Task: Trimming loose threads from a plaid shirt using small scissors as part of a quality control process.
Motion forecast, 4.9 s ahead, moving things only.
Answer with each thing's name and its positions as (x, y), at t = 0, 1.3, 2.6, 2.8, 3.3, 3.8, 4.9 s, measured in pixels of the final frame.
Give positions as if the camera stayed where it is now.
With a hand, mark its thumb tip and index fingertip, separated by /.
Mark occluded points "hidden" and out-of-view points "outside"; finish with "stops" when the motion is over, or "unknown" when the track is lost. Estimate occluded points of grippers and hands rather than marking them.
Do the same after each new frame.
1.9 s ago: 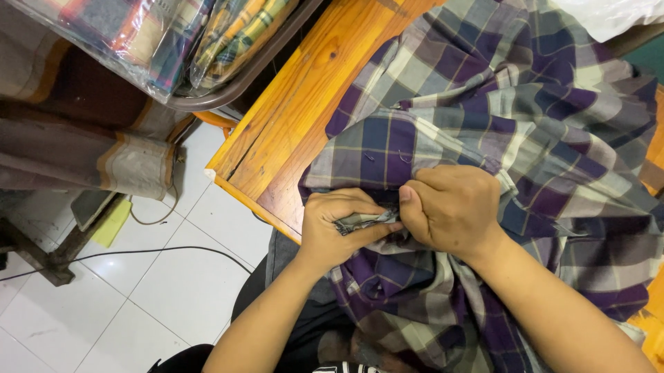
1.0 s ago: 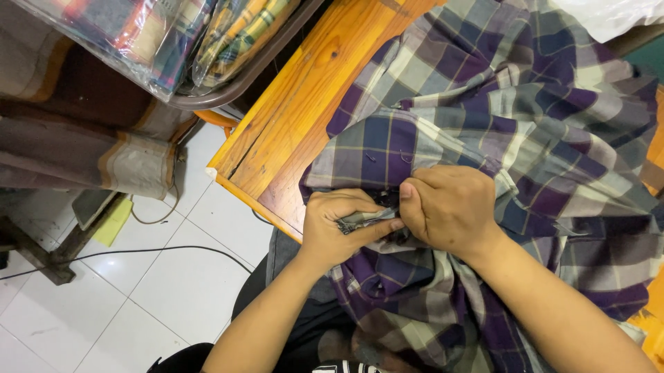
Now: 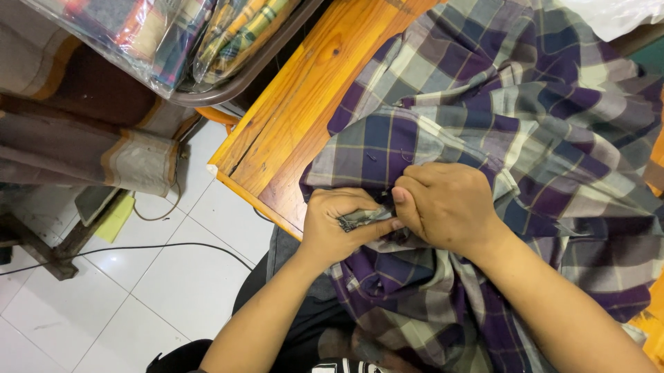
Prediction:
left hand: (400, 221)/(384, 220) (401, 224)/(386, 218) (398, 217)/(388, 215) (400, 218)/(390, 216) (398, 219)/(389, 215) (400, 214)/(392, 209) (342, 228)/(355, 190)
right hand: (396, 190)/(413, 205) (389, 196)/(406, 204) (386, 189)/(404, 198) (386, 189)/(405, 200) (386, 192)/(407, 204) (383, 222)/(392, 191) (657, 102)/(639, 92)

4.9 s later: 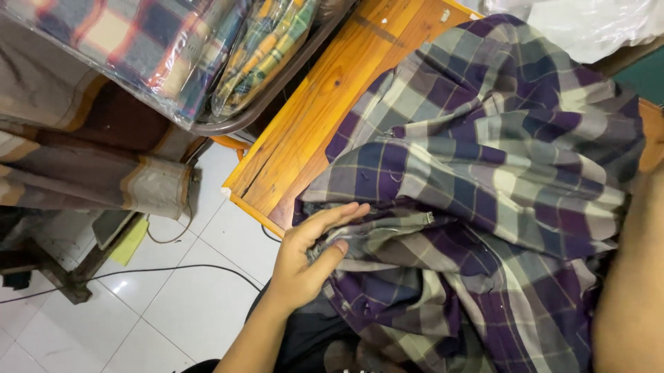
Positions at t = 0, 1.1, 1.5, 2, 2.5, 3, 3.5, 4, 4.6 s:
purple and grey plaid shirt: (470, 197) (474, 208) (466, 205) (469, 207) (471, 209) stops
small black thread snips: hidden (385, 310) (402, 314) (413, 256) (422, 238) (435, 237) (446, 226) hidden hidden
left hand: (345, 241)/(356, 206) (320, 250)/(325, 240) (318, 248)/(324, 241) (355, 277)/(348, 245) (360, 272)/(361, 242) (383, 268)/(371, 238) (384, 268)/(375, 248) (394, 280)/(387, 257) (395, 282)/(388, 259)
right hand: (624, 121)/(610, 111) (386, 274)/(360, 268) (390, 273)/(379, 267) (389, 249)/(381, 226) (390, 243)/(388, 245) (404, 236)/(399, 241) (445, 250)/(413, 207) (421, 232)/(433, 250) (415, 231)/(435, 252)

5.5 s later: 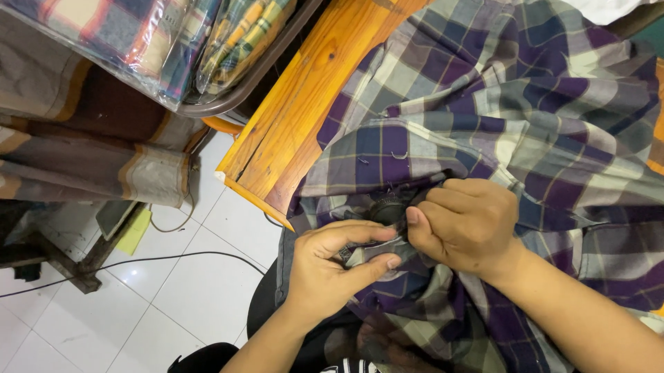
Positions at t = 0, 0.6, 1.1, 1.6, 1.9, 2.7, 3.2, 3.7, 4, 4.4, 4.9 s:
left hand: (398, 259)/(390, 237) (399, 256)/(391, 232) (400, 256)/(392, 230) (402, 252)/(395, 229) (400, 251)/(396, 227) (397, 245)/(396, 221) (392, 242)/(396, 219) (392, 240)/(398, 219) (391, 239)/(398, 217) (386, 235)/(398, 214) (387, 249)/(376, 180)

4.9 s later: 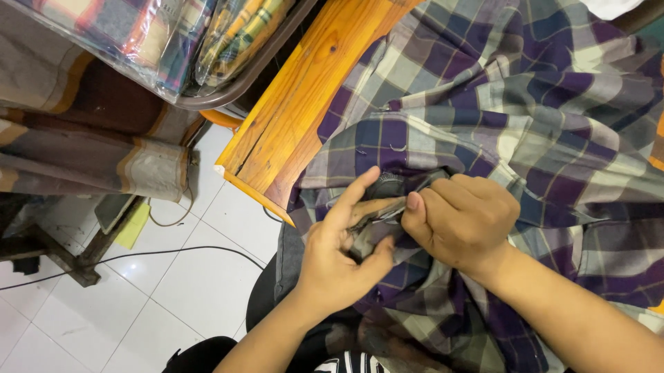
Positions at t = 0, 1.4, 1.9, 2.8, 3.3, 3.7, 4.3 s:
purple and grey plaid shirt: (478, 178) (478, 177) (492, 178) (491, 177) (493, 181) (498, 165) (495, 158)
small black thread snips: hidden hidden (478, 167) (499, 165) (518, 167) (474, 153) (483, 166)
left hand: (388, 243)/(378, 173) (392, 241)/(384, 184) (378, 212)/(378, 201) (193, 220)/(209, 195) (464, 215)/(447, 180) (443, 208)/(456, 195) (440, 214)/(435, 177)
right hand: (415, 194)/(432, 217) (422, 187)/(434, 215) (448, 170)/(446, 143) (463, 173)/(465, 182) (476, 163)/(482, 185) (445, 150)/(455, 174) (474, 174)/(452, 171)

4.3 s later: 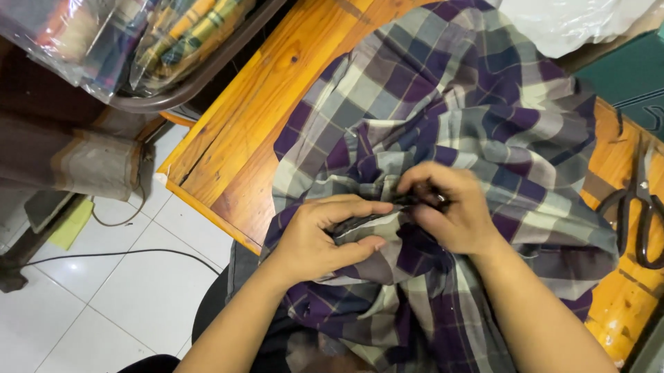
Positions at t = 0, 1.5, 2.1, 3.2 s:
right hand: (420, 206)/(402, 199) (414, 189)/(435, 209) stops

